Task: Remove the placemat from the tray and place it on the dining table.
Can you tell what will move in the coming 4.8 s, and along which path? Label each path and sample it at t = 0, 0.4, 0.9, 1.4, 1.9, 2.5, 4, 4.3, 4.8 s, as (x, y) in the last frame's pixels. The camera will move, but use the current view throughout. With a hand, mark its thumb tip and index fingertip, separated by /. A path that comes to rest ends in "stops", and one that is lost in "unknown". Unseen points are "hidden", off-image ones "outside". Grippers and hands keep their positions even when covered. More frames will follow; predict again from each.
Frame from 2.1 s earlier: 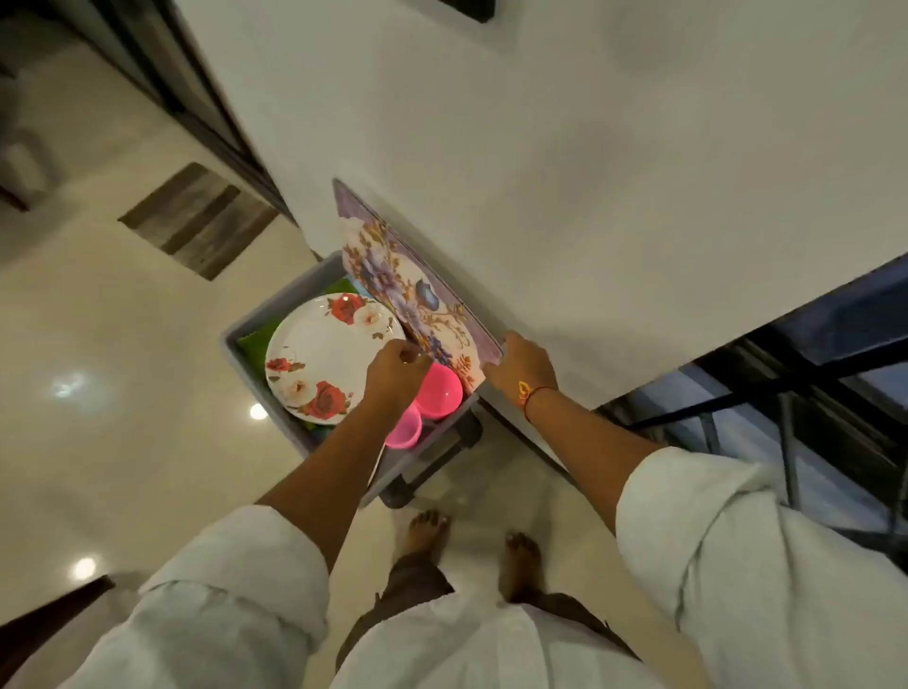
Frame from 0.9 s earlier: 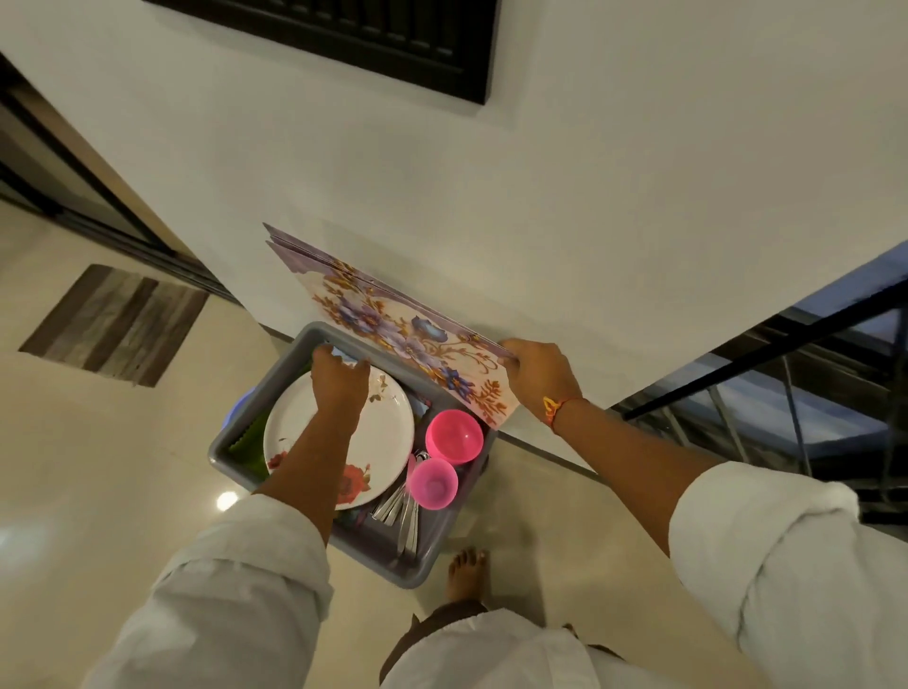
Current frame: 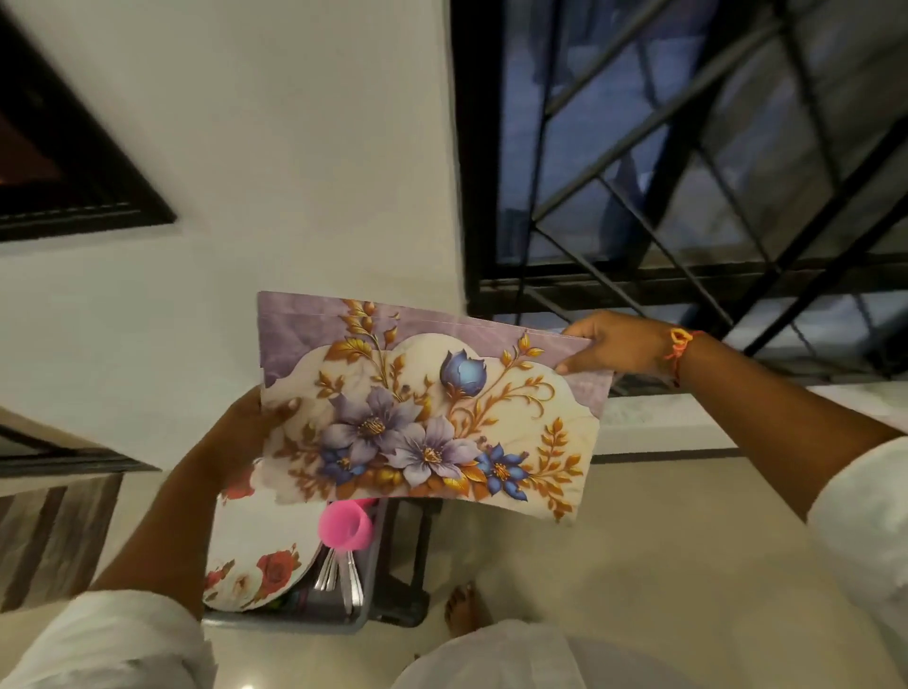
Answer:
floral placemat: (430, 409) (713, 476) outside outside outside hidden hidden hidden hidden
left hand: (312, 398)/(317, 388) (577, 393)/(581, 386) outside outside outside outside unknown
right hand: (568, 371)/(565, 368) outside outside outside unknown

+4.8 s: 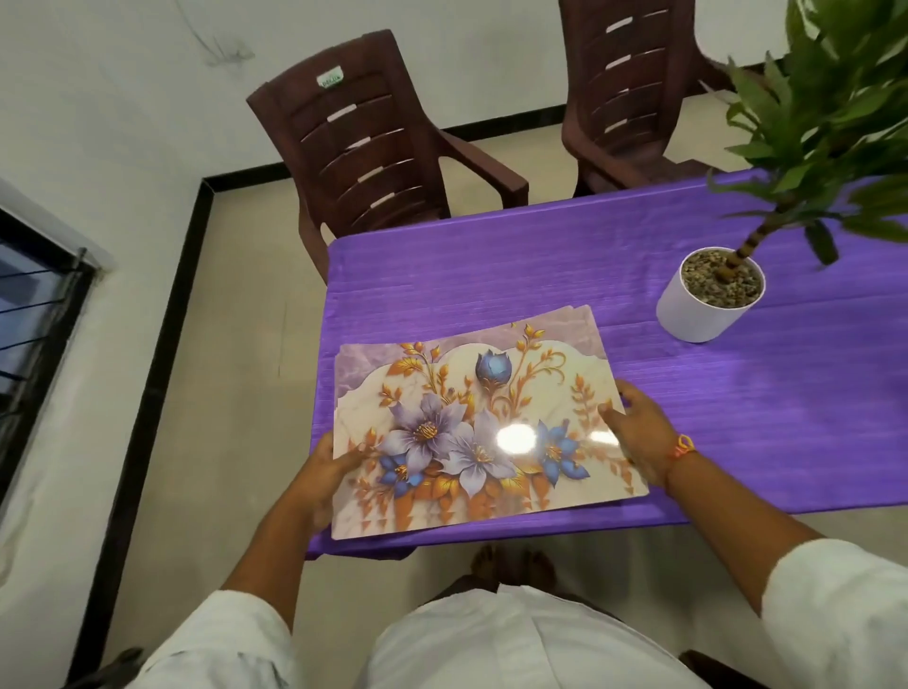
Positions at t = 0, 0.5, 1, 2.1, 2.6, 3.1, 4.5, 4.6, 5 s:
floral placemat: (480, 429) (474, 432) (540, 447) outside outside outside outside outside outside
left hand: (370, 449)/(361, 433) (358, 442)/(362, 421) (420, 441)/(431, 416) (871, 398)/(870, 406) (821, 339)/(857, 360) (868, 327)/(869, 331) outside outside outside
right hand: (600, 404)/(598, 387) (605, 419)/(608, 402) (717, 439)/(713, 432) outside outside outside outside outside outside

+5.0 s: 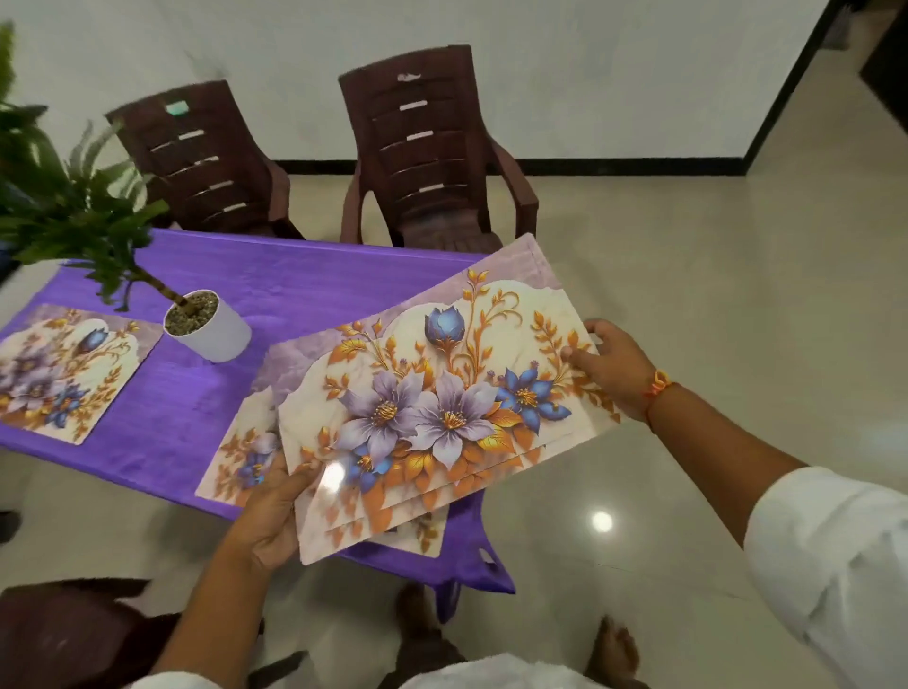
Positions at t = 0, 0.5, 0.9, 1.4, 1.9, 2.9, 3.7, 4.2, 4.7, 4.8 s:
floral placemat: (440, 398) (489, 351) (424, 277) (438, 233) (444, 225) (402, 285) (388, 271) (418, 165) (455, 86) (448, 81)
left hand: (327, 467)/(337, 445) (430, 430)/(447, 424) (435, 336)/(437, 336) (469, 289)/(448, 297) (453, 279)/(443, 292) (411, 333)/(407, 349) (402, 320)/(394, 344) (433, 188)/(410, 198) (473, 109)/(450, 115) (461, 103)/(443, 108)
right hand: (567, 350)/(572, 336) (589, 250)/(591, 241) (501, 200)/(522, 193) (460, 200)/(449, 182) (450, 192)/(439, 191) (407, 244)/(408, 242) (405, 227)/(401, 229) (430, 137)/(422, 143) (454, 62)/(449, 66) (446, 55)/(440, 60)

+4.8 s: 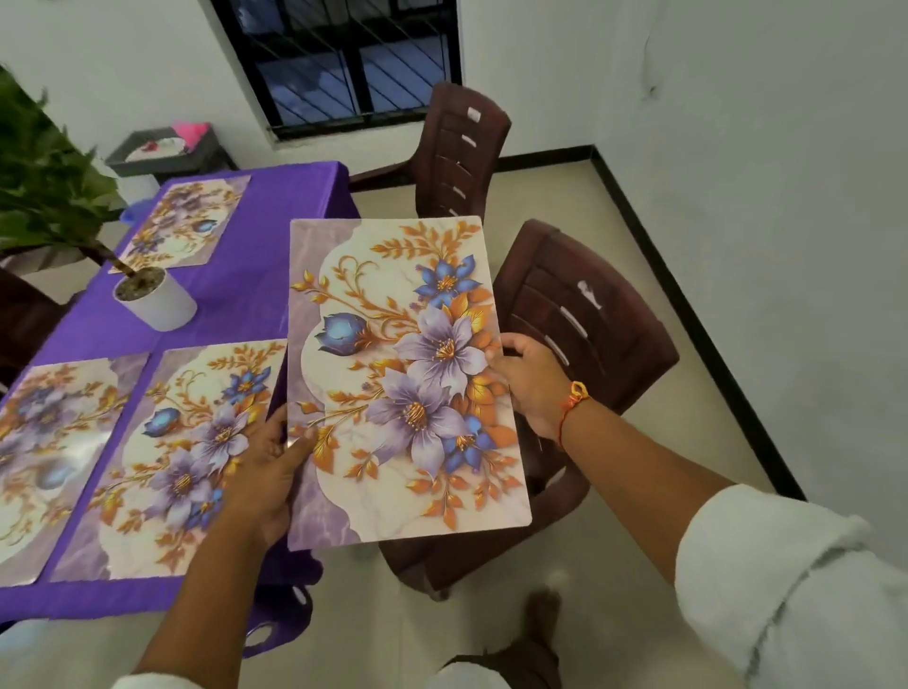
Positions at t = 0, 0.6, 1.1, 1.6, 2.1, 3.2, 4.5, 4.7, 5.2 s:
floral placemat: (400, 381) (451, 296) (500, 241) (505, 202) (456, 174) (405, 130) (312, 161) (291, 192) (293, 244)
left hand: (320, 425)/(319, 400) (401, 321)/(399, 311) (466, 267)/(459, 277) (525, 203)/(505, 204) (449, 169)/(438, 167) (406, 103)/(400, 110) (318, 120)/(307, 125) (288, 161)/(280, 170) (261, 229)/(261, 245)
right hand: (484, 350)/(482, 345) (517, 242)/(510, 237) (567, 202)/(558, 191) (575, 154)/(561, 148) (518, 84)/(509, 85) (416, 51)/(413, 57) (302, 90)/(304, 94) (292, 116)/(292, 119) (297, 161)/(299, 167)

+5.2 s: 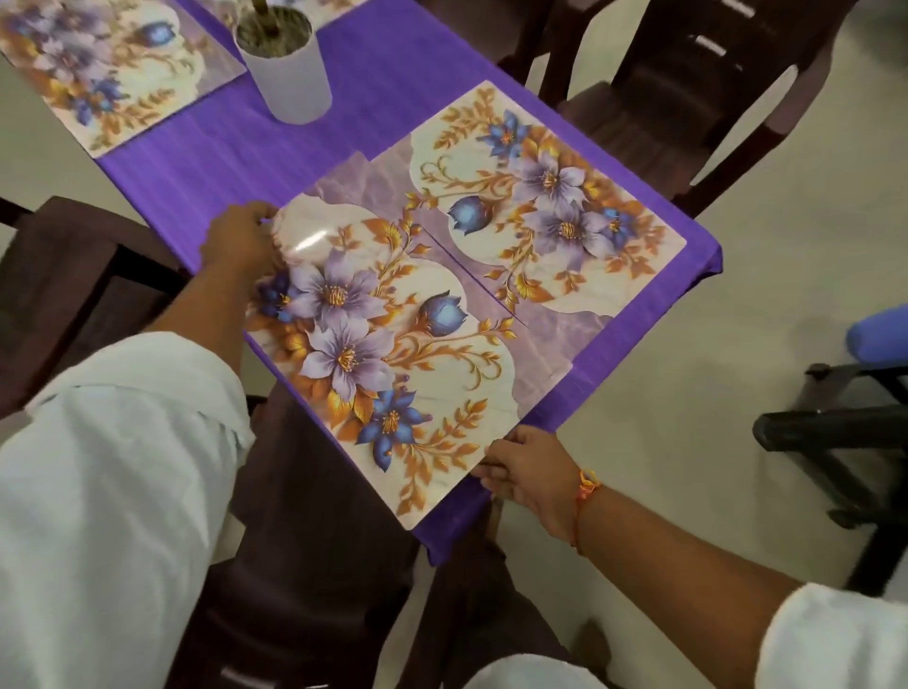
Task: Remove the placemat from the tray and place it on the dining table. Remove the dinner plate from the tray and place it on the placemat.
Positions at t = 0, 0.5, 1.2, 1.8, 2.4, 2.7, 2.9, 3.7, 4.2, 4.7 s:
floral placemat: (390, 338) (388, 351) (317, 304) stops
left hand: (275, 229)/(275, 223) (257, 255)/(262, 235) (490, 343)/(456, 311) outside outside outside outside outside outside outside
right hand: (488, 453)/(485, 452) (484, 432)/(491, 451) (646, 411)/(646, 411) outside outside outside outside outside outside outside

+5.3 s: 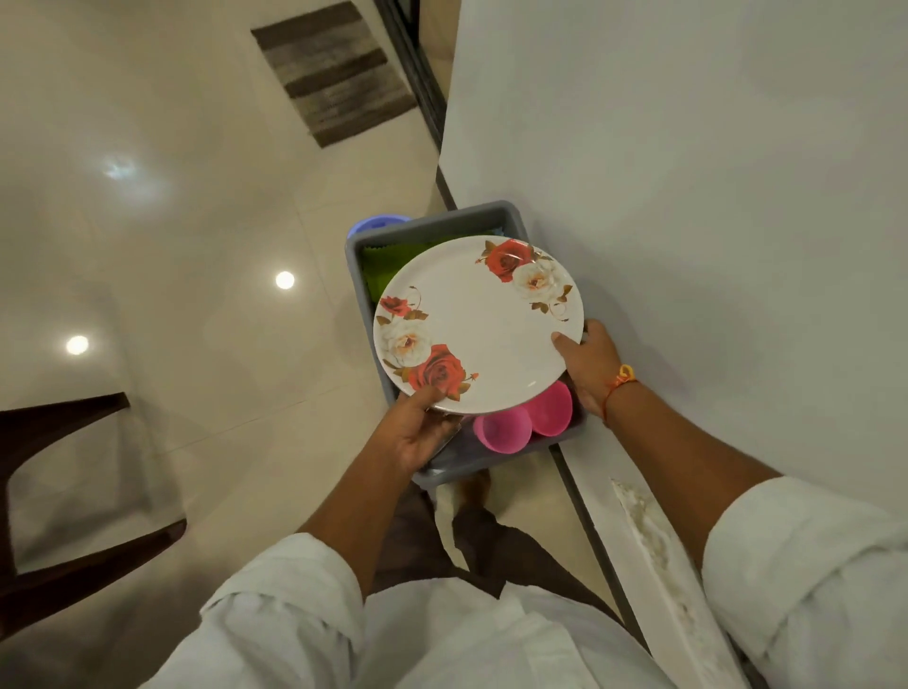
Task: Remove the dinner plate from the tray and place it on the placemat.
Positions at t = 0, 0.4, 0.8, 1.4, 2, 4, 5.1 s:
white dinner plate with roses: (478, 324) (443, 365) outside outside outside outside hidden
left hand: (453, 399)/(450, 379) (416, 488)/(400, 437) outside outside outside outside outside
right hand: (554, 338)/(562, 329) (542, 387)/(542, 351) (405, 567)/(402, 525) outside outside outside outside

